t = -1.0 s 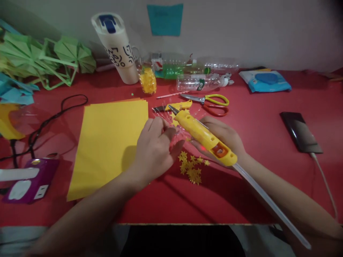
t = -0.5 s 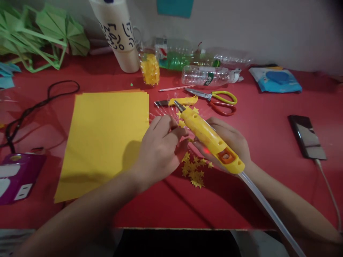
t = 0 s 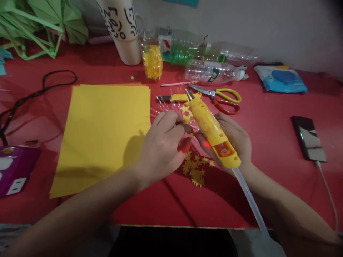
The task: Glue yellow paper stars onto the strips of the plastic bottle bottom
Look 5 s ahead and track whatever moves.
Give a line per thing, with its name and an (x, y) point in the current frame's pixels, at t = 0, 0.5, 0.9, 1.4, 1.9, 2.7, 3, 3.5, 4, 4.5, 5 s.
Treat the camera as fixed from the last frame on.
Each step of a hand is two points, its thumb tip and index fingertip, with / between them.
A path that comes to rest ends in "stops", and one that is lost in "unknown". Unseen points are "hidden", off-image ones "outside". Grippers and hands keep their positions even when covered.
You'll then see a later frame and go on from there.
yellow hot glue gun with glue stick: (211, 131) (212, 130) (209, 128) (207, 129) (208, 129) (256, 111) (256, 111) (241, 114) (239, 116) (242, 116) (244, 118)
clear plastic bottle bottom cut into strips: (177, 121) (178, 121) (177, 121) (178, 121) (178, 121) (185, 124) (189, 127) (190, 133) (191, 135) (191, 133) (186, 129)
yellow paper star: (192, 135) (192, 136) hidden hidden hidden (191, 134) (190, 126) (189, 131) (191, 132) (190, 133) (181, 128)
left hand: (187, 133)/(192, 136) (187, 134)/(192, 138) (185, 133)/(189, 139) (185, 134)/(190, 138) (186, 132)/(189, 138) (185, 136)/(192, 132) (179, 135)/(186, 121) (168, 135)/(164, 140) (182, 139)/(190, 127) (187, 145)/(186, 119) (172, 129)/(168, 108)
right hand: (195, 134)/(206, 140) (197, 132)/(206, 139) (197, 131)/(207, 140) (195, 133)/(205, 139) (198, 132)/(208, 141) (218, 124)/(231, 128) (230, 118)/(231, 116) (223, 120)/(219, 112) (221, 122)/(217, 113) (224, 121)/(217, 116) (224, 125)/(221, 126)

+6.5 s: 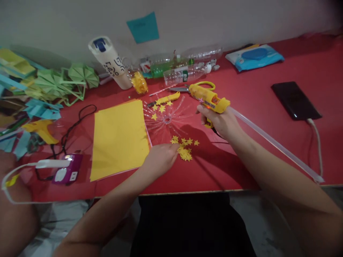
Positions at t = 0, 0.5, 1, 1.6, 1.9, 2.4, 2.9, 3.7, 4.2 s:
yellow hot glue gun with glue stick: (208, 99) (209, 99) (200, 109) (201, 115) (202, 121) (199, 126) stops
yellow paper star: hidden (183, 145) (186, 134) (181, 127) (162, 119) stops
left hand: (175, 151)/(176, 152) (180, 152)/(180, 152) (184, 134)/(184, 137) (177, 131)/(176, 135) (160, 123)/(161, 125) stops
right hand: (194, 104)/(200, 115) (195, 103)/(204, 117) (188, 124)/(193, 119) (187, 126)/(188, 124) (188, 126)/(194, 132) (180, 133)/(189, 136) (181, 134)/(192, 139) stops

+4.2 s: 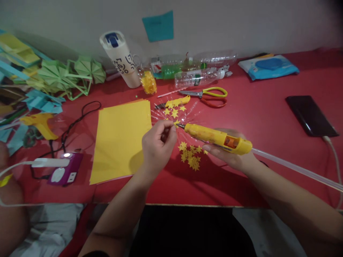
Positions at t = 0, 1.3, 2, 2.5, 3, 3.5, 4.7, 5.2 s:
yellow hot glue gun with glue stick: (217, 138) (225, 122) (194, 125) (194, 124) (201, 127) (223, 128) (217, 135) (217, 137)
yellow paper star: (177, 123) (213, 164) (213, 166) (212, 164) (216, 168) (168, 121) (175, 123) (174, 123)
left hand: (173, 129)/(175, 133) (208, 161)/(207, 165) (215, 166)/(209, 168) (212, 162)/(208, 167) (214, 166)/(210, 172) (165, 124)/(165, 127) (170, 127)/(174, 132) (171, 127)/(175, 132)
right hand: (196, 145)/(209, 149) (220, 129)/(203, 128) (244, 126)/(242, 129) (244, 123)/(234, 141) (194, 145)/(187, 141) (209, 139)/(202, 141) (203, 142)/(209, 149) (202, 145)/(203, 148)

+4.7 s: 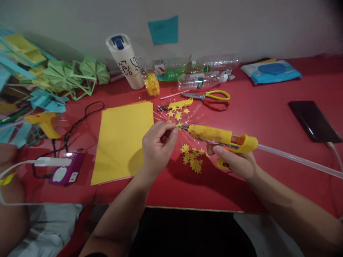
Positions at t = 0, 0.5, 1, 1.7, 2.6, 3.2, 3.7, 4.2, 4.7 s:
yellow hot glue gun with glue stick: (221, 138) (221, 140) (232, 135) (224, 121) (201, 118) (199, 117) (196, 118) (199, 116) (198, 121)
yellow paper star: (179, 126) (178, 126) (193, 142) (181, 133) (185, 127) (186, 127) (185, 127) (185, 126) (185, 124)
left hand: (174, 129)/(178, 134) (174, 129)/(178, 134) (190, 144)/(185, 147) (180, 131)/(182, 131) (182, 126)/(186, 126) (183, 127)/(185, 126) (182, 128)/(185, 126) (181, 127)/(183, 126) (180, 124)/(183, 126)
right hand: (208, 145)/(212, 152) (206, 148)/(206, 151) (202, 140)/(205, 141) (201, 127)/(207, 129) (190, 123)/(194, 126) (189, 121)/(193, 125) (189, 122)/(192, 124) (190, 121)/(192, 122) (190, 124)/(191, 124)

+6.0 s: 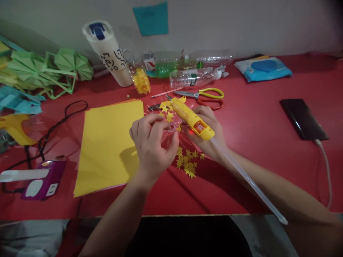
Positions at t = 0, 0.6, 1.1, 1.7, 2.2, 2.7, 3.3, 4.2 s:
yellow hot glue gun with glue stick: (191, 119) (233, 109) (231, 111) (228, 113) (230, 114) (211, 117) (212, 122) (228, 116)
clear plastic bottle bottom cut into strips: (169, 125) (172, 127) (174, 127) (174, 127) (171, 129) (171, 129) (172, 131) (171, 127)
yellow paper star: hidden hidden hidden hidden (160, 126) (160, 126) (154, 120) (153, 115)
yellow paper star: (178, 128) (177, 127) (177, 126) (177, 125) (177, 126) (177, 126) (169, 127) (164, 127)
left hand: (172, 130)/(172, 130) (175, 132)/(182, 126) (175, 128)/(177, 126) (175, 130)/(179, 122) (151, 131)/(142, 114) (159, 146)/(150, 131) (153, 132)/(147, 117) (147, 129)/(146, 121)
right hand: (181, 125)/(185, 129) (212, 115)/(217, 112) unknown

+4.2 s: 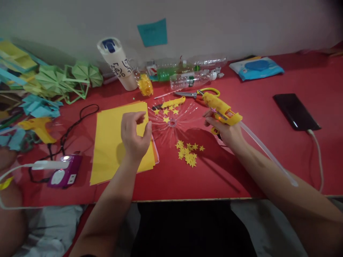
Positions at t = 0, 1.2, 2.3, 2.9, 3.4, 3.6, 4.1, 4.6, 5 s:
yellow hot glue gun with glue stick: (221, 109) (218, 113) (204, 147) (207, 140) (210, 139) (208, 140) (207, 140) (205, 142) (214, 134)
yellow paper star: hidden (183, 139) (191, 146) (193, 146) (171, 128) stops
left hand: (152, 123)/(150, 116) (182, 138)/(180, 140) (191, 146)/(193, 147) (189, 146)/(189, 150) (168, 131)/(170, 135) stops
right hand: (206, 118)/(208, 119) (204, 122)/(205, 123) (195, 145)/(193, 146) (194, 142)/(197, 147) (196, 145)/(201, 150) (194, 146)/(200, 152) (192, 147)/(189, 146) (192, 147)/(201, 154) (196, 137)/(203, 142)

